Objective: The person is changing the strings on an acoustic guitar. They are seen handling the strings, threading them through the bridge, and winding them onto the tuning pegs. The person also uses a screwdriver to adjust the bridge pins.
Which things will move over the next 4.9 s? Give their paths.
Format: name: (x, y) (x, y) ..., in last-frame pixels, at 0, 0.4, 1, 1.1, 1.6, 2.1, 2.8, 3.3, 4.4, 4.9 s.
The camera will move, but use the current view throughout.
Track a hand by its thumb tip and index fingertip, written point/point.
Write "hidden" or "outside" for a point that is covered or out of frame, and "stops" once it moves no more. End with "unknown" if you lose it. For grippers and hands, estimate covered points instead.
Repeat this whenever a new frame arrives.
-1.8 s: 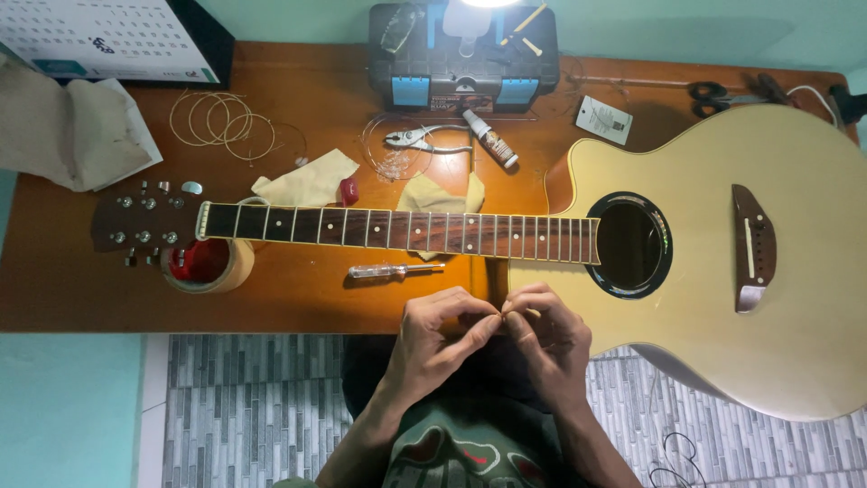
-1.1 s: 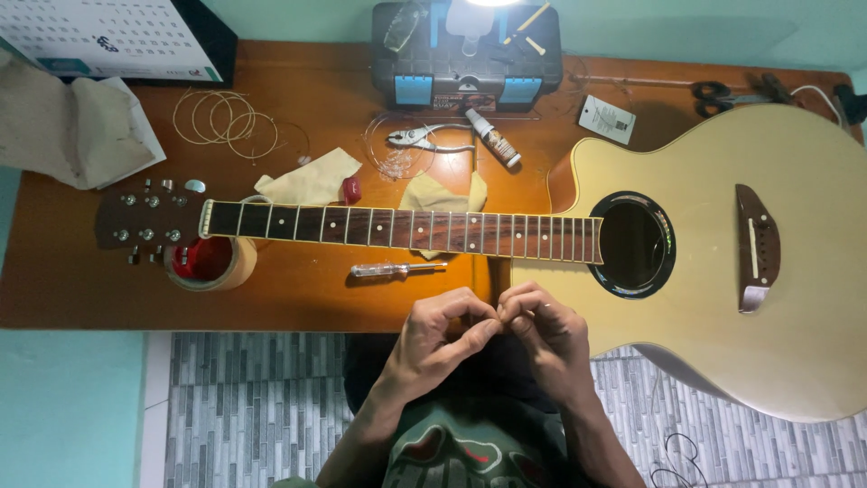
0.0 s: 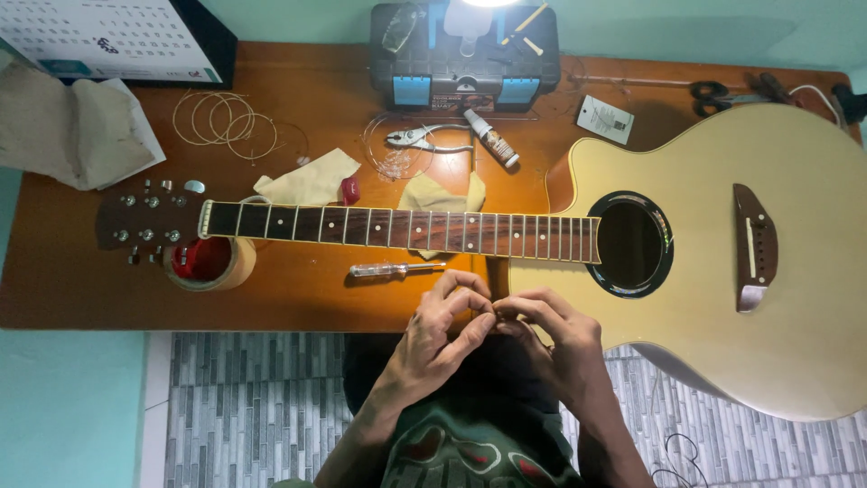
thin coiled guitar string: (493, 319) (489, 319) (487, 326) (485, 329) (485, 332) (482, 340) (476, 341) (485, 348) (485, 341) (482, 329)
left hand: (490, 320)/(489, 319) (483, 298)/(480, 294) (484, 313)/(490, 325) (480, 315)/(489, 328) (474, 312)/(483, 326) (468, 314)/(475, 323) (470, 317)/(476, 326) (477, 317)/(482, 330) (480, 313)/(486, 325) (478, 309)/(479, 314)
right hand: (503, 322)/(497, 309) (497, 325)/(487, 306) (494, 320)/(488, 309) (497, 318)/(488, 311) (500, 320)/(492, 310) (496, 320)/(486, 310) (494, 324)/(485, 318) (499, 326)/(491, 322) (497, 325)/(487, 309) (484, 332)/(488, 306)

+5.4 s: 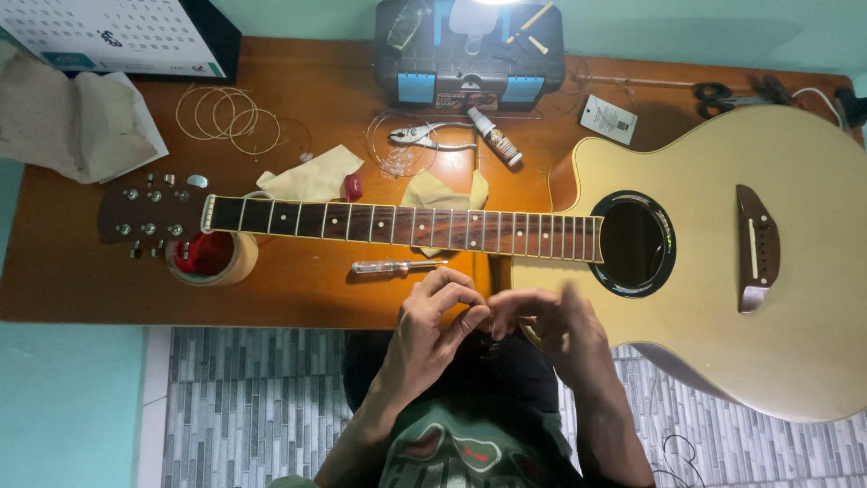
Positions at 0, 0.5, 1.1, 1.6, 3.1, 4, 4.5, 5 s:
left hand: (487, 305)/(482, 313) (490, 308)/(483, 324) (483, 314)/(491, 318) (497, 310)/(506, 325) (473, 315)/(476, 324) (480, 324)/(487, 323) (479, 325)/(482, 321) (482, 309)/(471, 328)
right hand: (576, 283)/(487, 306) (488, 324)/(489, 298) (499, 312)/(491, 299) (500, 304)/(493, 298) (495, 328)/(486, 314) (487, 348)/(484, 297) (497, 320)/(485, 308) (490, 317)/(481, 300)

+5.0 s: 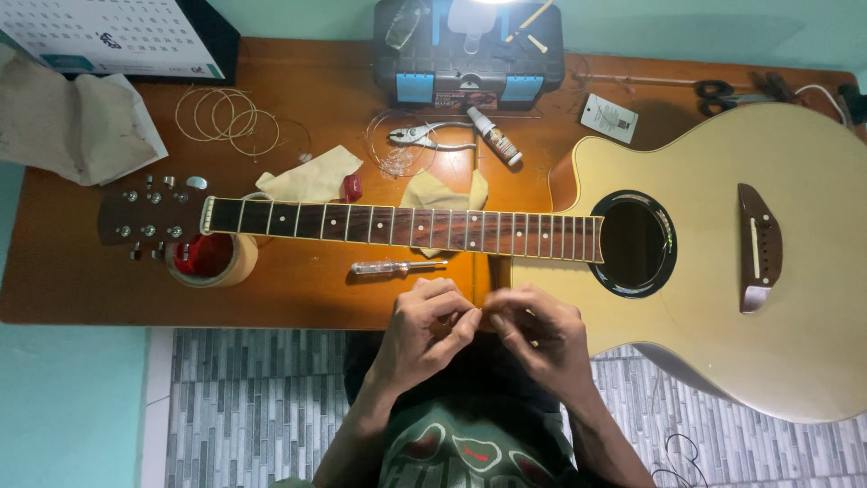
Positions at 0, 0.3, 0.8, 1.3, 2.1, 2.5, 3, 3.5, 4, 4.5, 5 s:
thin coiled guitar string: (482, 317) (480, 318) (474, 322) (474, 324) (486, 315) (485, 315) (463, 299) (474, 303) (477, 305) (474, 309) (470, 313)
left hand: (482, 310)/(471, 330) (480, 315)/(469, 336) (471, 317)/(464, 341) (471, 319)/(464, 343) (476, 308)/(486, 323) (481, 315)/(492, 323) (455, 296)/(457, 302) (468, 309)/(478, 291) (474, 305)/(477, 305) (467, 312)/(469, 311) (480, 308)/(477, 301)
right hand: (490, 317)/(481, 301) (492, 316)/(482, 308) (486, 321)/(475, 317) (486, 324)/(476, 323) (496, 314)/(486, 299) (495, 316)/(481, 298) (478, 305)/(464, 294) (487, 304)/(476, 296) (482, 304)/(474, 303) (481, 309)/(471, 306) (480, 323)/(480, 308)

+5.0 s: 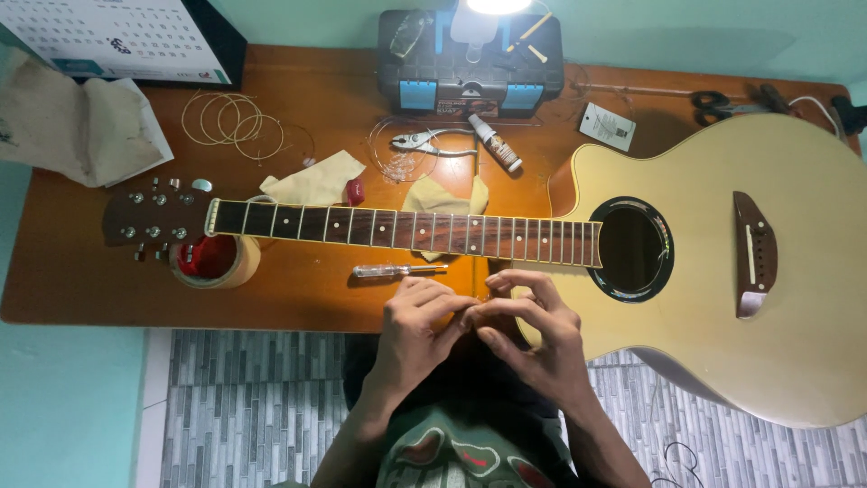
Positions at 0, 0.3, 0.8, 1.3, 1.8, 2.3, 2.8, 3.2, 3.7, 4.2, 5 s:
thin coiled guitar string: (470, 314) (479, 309) (483, 310) (490, 314) (479, 332) (489, 327) (491, 323) (487, 320) (489, 322) (482, 323) (491, 331)
left hand: (480, 310)/(477, 303) (482, 306)/(479, 309) (481, 308)/(477, 309) (485, 316)/(483, 312) (472, 317)/(477, 321) (478, 316)/(490, 305) (484, 313)/(495, 305) (487, 312)/(490, 296) (490, 318)/(490, 300) (485, 306)/(484, 296) (482, 300)/(492, 293)
right hand: (480, 325)/(480, 310) (483, 310)/(481, 304) (490, 308)/(490, 308) (501, 308)/(495, 307) (486, 331)/(490, 336) (496, 311)/(489, 310) (492, 316)/(489, 316) (488, 319)/(482, 322) (491, 318)/(487, 315) (481, 317)/(482, 315) (502, 302)/(500, 306)

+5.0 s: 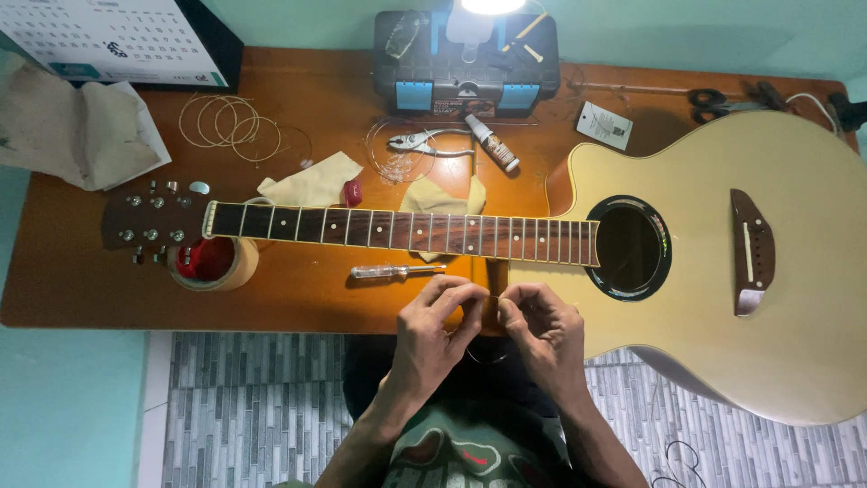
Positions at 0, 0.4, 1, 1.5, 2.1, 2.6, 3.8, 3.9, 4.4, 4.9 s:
left hand: (480, 300)/(489, 292) (480, 301)/(491, 297) (483, 306)/(496, 306) (482, 334)/(495, 338) (484, 335)/(495, 344) (486, 332)/(498, 336) (489, 339)/(501, 344) (491, 335)/(497, 342) (492, 333)/(503, 340) (490, 340)/(508, 332)
right hand: (500, 301)/(498, 306) (503, 301)/(503, 308) (499, 320)/(496, 325) (498, 319)/(498, 322) (505, 325)/(500, 327) (506, 327)/(502, 329) (504, 325)/(497, 329) (503, 325)/(495, 331) (505, 318)/(497, 320) (508, 313)/(504, 312)

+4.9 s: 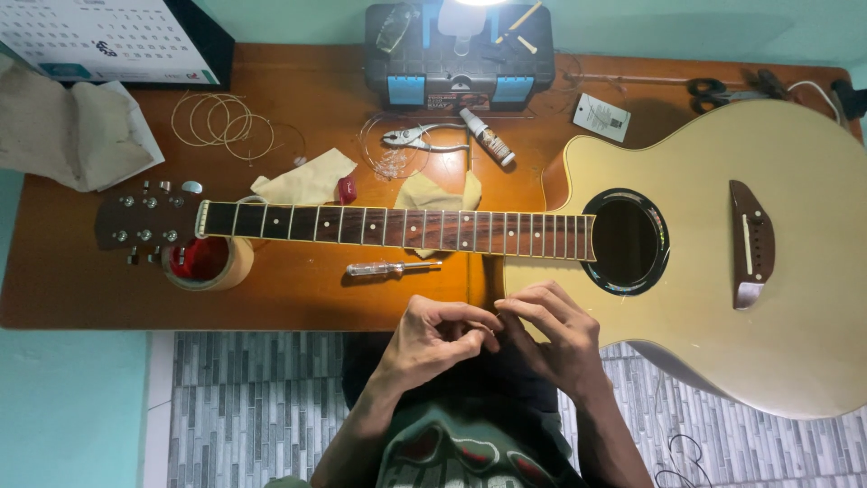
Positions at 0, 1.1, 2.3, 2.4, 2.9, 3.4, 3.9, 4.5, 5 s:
thin coiled guitar string: (496, 324) (489, 323) (484, 322) (484, 325) (499, 335) (502, 344) (496, 339) (491, 335) (498, 329)
left hand: (485, 337)/(503, 329) (492, 329)/(501, 325) (485, 325)/(492, 339) (487, 331)/(492, 355) (486, 324)/(505, 331) (473, 321)/(493, 332) (478, 316)/(496, 325) (489, 315)/(495, 317) (493, 323)/(508, 324)
right hand: (502, 309)/(498, 309) (496, 315)/(488, 315) (496, 330)/(488, 313) (496, 339)/(486, 318) (498, 319)/(495, 291) (519, 319)/(513, 308) (503, 327)/(503, 311) (505, 317)/(495, 321) (502, 324)/(493, 331)

